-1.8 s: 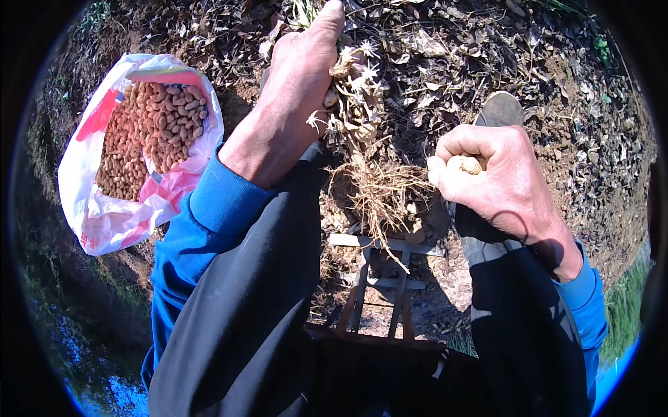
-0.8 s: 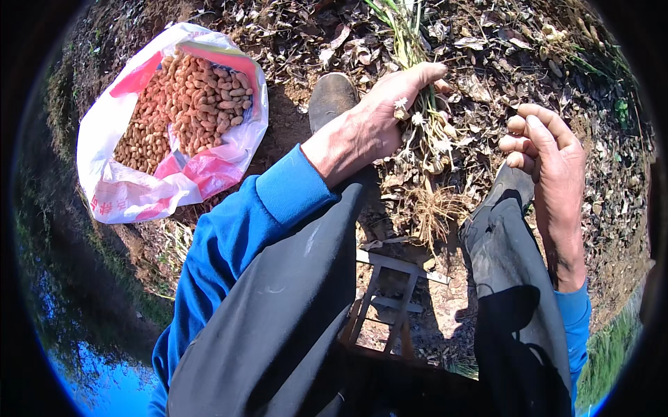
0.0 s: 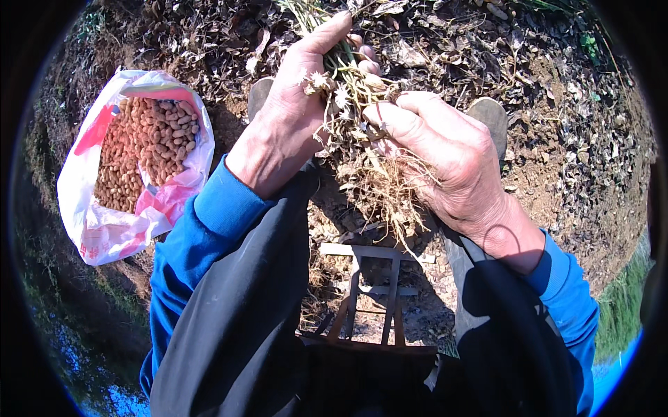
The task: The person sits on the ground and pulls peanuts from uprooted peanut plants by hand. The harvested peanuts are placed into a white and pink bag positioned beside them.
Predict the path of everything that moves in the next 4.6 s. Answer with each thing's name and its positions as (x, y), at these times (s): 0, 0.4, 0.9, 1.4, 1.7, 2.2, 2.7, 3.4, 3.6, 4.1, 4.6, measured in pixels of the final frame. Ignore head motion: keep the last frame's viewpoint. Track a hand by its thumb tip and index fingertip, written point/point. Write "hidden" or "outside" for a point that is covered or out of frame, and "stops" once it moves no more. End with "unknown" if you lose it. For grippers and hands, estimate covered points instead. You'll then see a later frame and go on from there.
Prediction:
peanut plant with bushy roots: (353, 99) (361, 99) (350, 103) (380, 93) (372, 102) (373, 110) (392, 107) (389, 98) (379, 98) (385, 101) (390, 91)
left hand: (344, 17)/(358, 36) (364, 26)/(376, 38) (327, 14)/(345, 31) (374, 43)/(386, 48) (384, 40)/(392, 47) (405, 60)/(407, 68) (388, 42)/(394, 56) (411, 58)/(413, 62) (409, 57)/(410, 58) (416, 65)/(416, 72) (417, 73)/(412, 78)
right hand: (395, 147)/(380, 117) (407, 139)/(414, 123) (436, 116)/(436, 114) (420, 122)/(422, 108) (408, 125)/(409, 102) (404, 127)/(406, 125) (422, 114)/(420, 120) (432, 109)/(423, 113) (459, 102)/(460, 80) (409, 116)/(397, 90) (442, 82)/(438, 77)

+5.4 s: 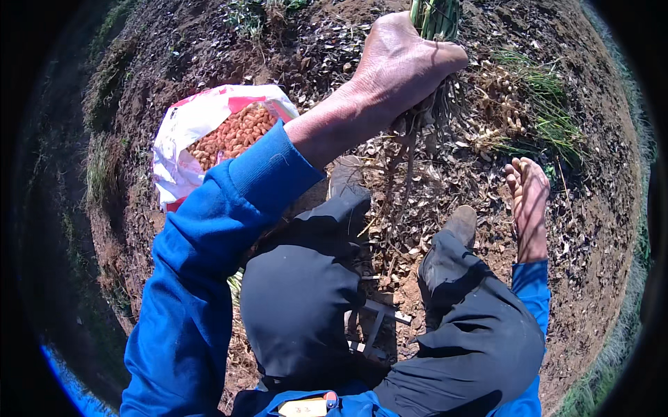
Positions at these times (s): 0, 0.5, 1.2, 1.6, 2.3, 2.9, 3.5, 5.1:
peanut plant with bushy roots: (426, 78) (154, 304) hidden hidden hidden hidden hidden hidden
leafy peanut plant with thin taproot: (519, 149) (519, 149) (519, 149) (517, 152) (474, 175) (447, 178) (459, 170) (426, 159)
left hand: (455, 54)/(434, 64) (164, 298)/(171, 307) (192, 302)/(191, 305) (305, 119)/(308, 121) (443, 215)/(433, 215) (421, 193)/(418, 187) (425, 208)/(427, 202) (429, 187)/(430, 188)
right hand: (522, 157)/(518, 154) (462, 165)/(455, 162) (495, 220)/(495, 214) (500, 157)/(498, 145) (451, 186)/(459, 174) (462, 186)/(463, 173) (480, 194)/(481, 192) (464, 177)/(465, 165)

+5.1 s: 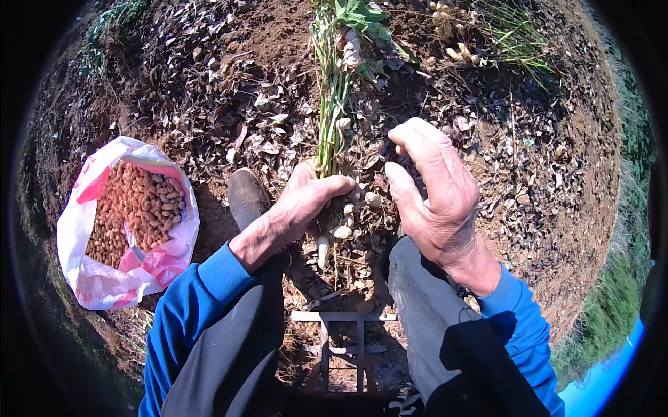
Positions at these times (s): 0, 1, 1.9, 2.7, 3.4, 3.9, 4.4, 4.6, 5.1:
leafy peanut plant with thin taproot: (332, 141) (330, 175) (324, 177) (319, 184) (330, 179) (316, 171) (313, 181) stops
handful of peanut pods: hidden hidden hidden hidden (373, 196) (394, 202) (365, 204) (374, 200) (362, 198)
left hand: (351, 184)/(356, 182) (339, 166)/(354, 159) (339, 163)/(356, 159) (344, 171)/(354, 177) (349, 175)/(353, 194) (333, 157)/(340, 177) (336, 172)/(334, 182) (339, 172)/(337, 182) (327, 168)/(328, 180)
right hand: (405, 167)/(401, 145) (377, 178)/(369, 184) (383, 205)/(371, 196) (363, 189)/(367, 183) (376, 171)/(369, 190) (403, 169)/(390, 187) (344, 210)/(347, 204) (350, 203)/(353, 202) (354, 201)/(348, 188)

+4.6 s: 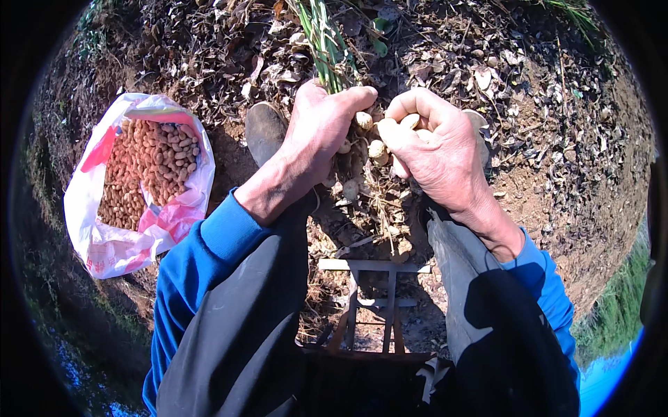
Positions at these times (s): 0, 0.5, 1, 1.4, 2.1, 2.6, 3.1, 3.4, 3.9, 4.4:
leafy peanut plant with thin taproot: (338, 96) (332, 98) (341, 99) (343, 100) (334, 98) (362, 97) (347, 93) (343, 89) (356, 85) (366, 102)
handful of peanut pods: (414, 127) (400, 124) (393, 133) (411, 121) (410, 130) (415, 147) (431, 65) (119, 182) hidden hidden
single peanut pod: hidden hidden hidden hidden hidden hidden hidden hidden (371, 104) (401, 124)
left hand: (371, 95)/(369, 108) (356, 91)/(357, 106) (367, 87)/(366, 115) (369, 95)/(368, 114) (363, 86)/(368, 98) (379, 101)/(375, 110) (371, 108)/(366, 115) (376, 116)/(376, 121) (360, 83)/(378, 83) (391, 92)/(394, 101)
right hand: (386, 128)/(390, 127) (391, 125)/(382, 110) (379, 136)/(378, 120) (388, 123)/(388, 113) (384, 137)/(383, 118) (394, 151)/(397, 153) (485, 55)/(472, 54) (285, 32)/(288, 42) (409, 133)/(412, 105) (395, 135)/(402, 114)

